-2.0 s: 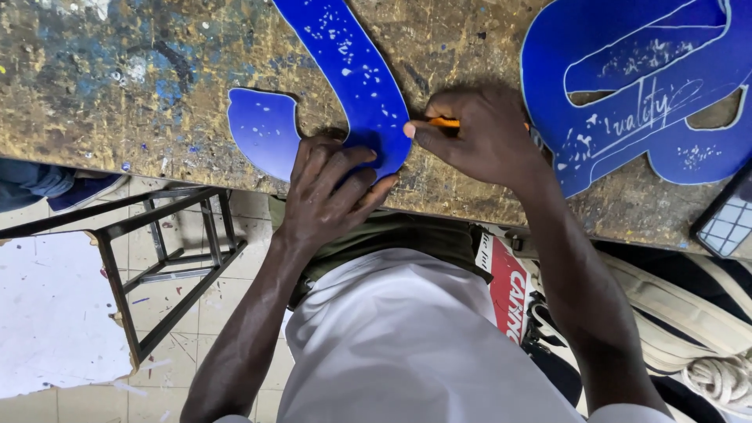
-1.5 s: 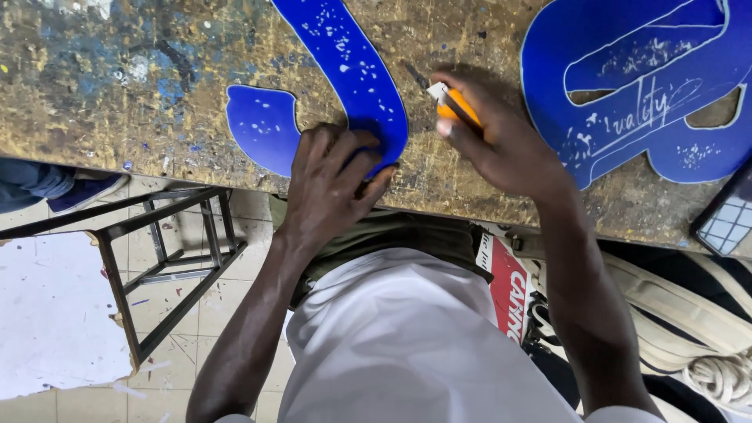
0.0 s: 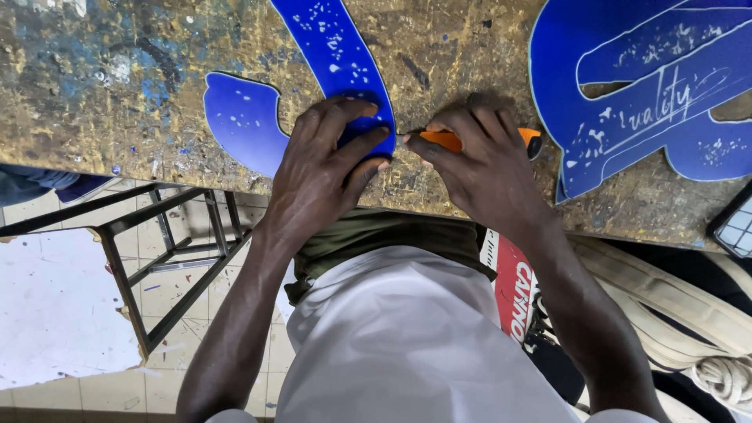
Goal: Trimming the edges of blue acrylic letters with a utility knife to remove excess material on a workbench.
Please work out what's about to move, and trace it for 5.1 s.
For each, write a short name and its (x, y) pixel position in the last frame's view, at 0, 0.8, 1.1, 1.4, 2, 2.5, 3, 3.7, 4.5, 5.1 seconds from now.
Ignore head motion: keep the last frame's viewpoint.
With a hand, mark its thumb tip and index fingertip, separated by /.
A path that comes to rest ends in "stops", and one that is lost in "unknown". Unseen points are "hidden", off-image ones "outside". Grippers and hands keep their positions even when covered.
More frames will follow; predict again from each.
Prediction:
orange utility knife: (475, 141) (472, 142) (470, 139) (473, 140) (471, 133) (472, 136) (501, 115) (563, 123) (464, 142) (463, 147)
left hand: (388, 161)/(388, 129) (390, 160)/(397, 135) (388, 157)/(399, 136) (386, 159)/(399, 134) (387, 136)/(397, 97) (421, 130)/(428, 120) (355, 128)/(345, 67) (375, 128)/(362, 73) (379, 113)/(368, 70) (378, 114)/(367, 68)
right hand: (441, 151)/(411, 142) (439, 148)/(412, 136) (457, 157)/(411, 135) (447, 147)/(409, 133) (447, 127)/(444, 97) (455, 139)/(446, 105) (512, 140)/(505, 103) (583, 131)/(548, 107) (463, 149)/(459, 116) (461, 155)/(460, 121)

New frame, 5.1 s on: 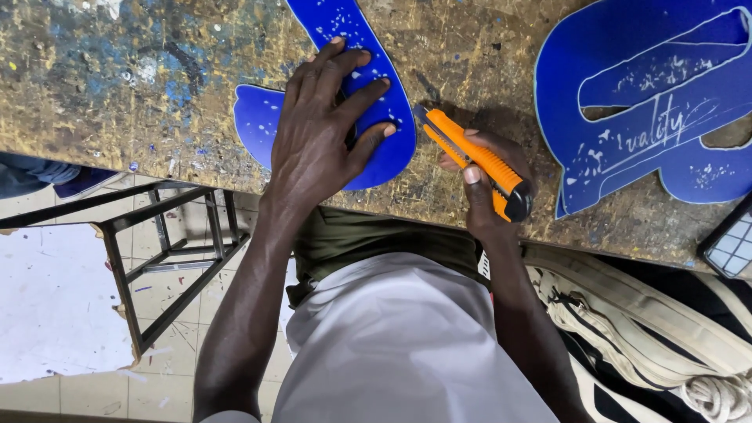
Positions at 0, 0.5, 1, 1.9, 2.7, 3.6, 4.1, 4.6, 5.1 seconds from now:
blue curved acrylic letter: (375, 90) (391, 52) stops
orange utility knife: (474, 161) (477, 120) (476, 123) (473, 127) (474, 135) (473, 145) (473, 147) (470, 151) (469, 156)
left hand: (394, 126)/(385, 83) (410, 80)/(397, 40) stops
right hand: (472, 169)/(471, 137) (464, 128)/(472, 95) (462, 133)/(472, 101) (459, 142)/(468, 111) (460, 148)/(468, 118) (458, 155)/(470, 126) (459, 156)/(468, 129) (456, 161)/(467, 134) (454, 168)/(467, 140)

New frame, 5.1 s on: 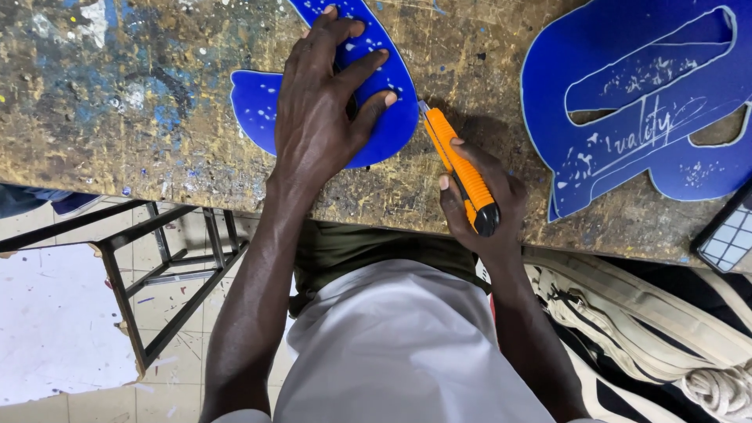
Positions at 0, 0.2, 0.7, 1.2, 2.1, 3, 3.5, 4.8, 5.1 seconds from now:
blue curved acrylic letter: (378, 69) (378, 69) (379, 68) (368, 68) (368, 67) (358, 62) stops
orange utility knife: (458, 167) (459, 168) (458, 176) (465, 154) (466, 165) (472, 144) (476, 134) (467, 142) (468, 147)
left hand: (396, 92)/(382, 53) (396, 92)/(382, 53) (398, 93)/(382, 53) (390, 84)/(372, 50) (389, 85)/(370, 49) (393, 108)/(400, 85) (397, 112)/(400, 83) stops
right hand: (444, 179)/(456, 151) (444, 181)/(456, 153) (442, 188)/(456, 161) (452, 167)/(462, 137) (448, 175)/(461, 147) (457, 154)/(466, 124) (463, 144)/(474, 112) (451, 156)/(462, 124) (450, 159)/(462, 130)

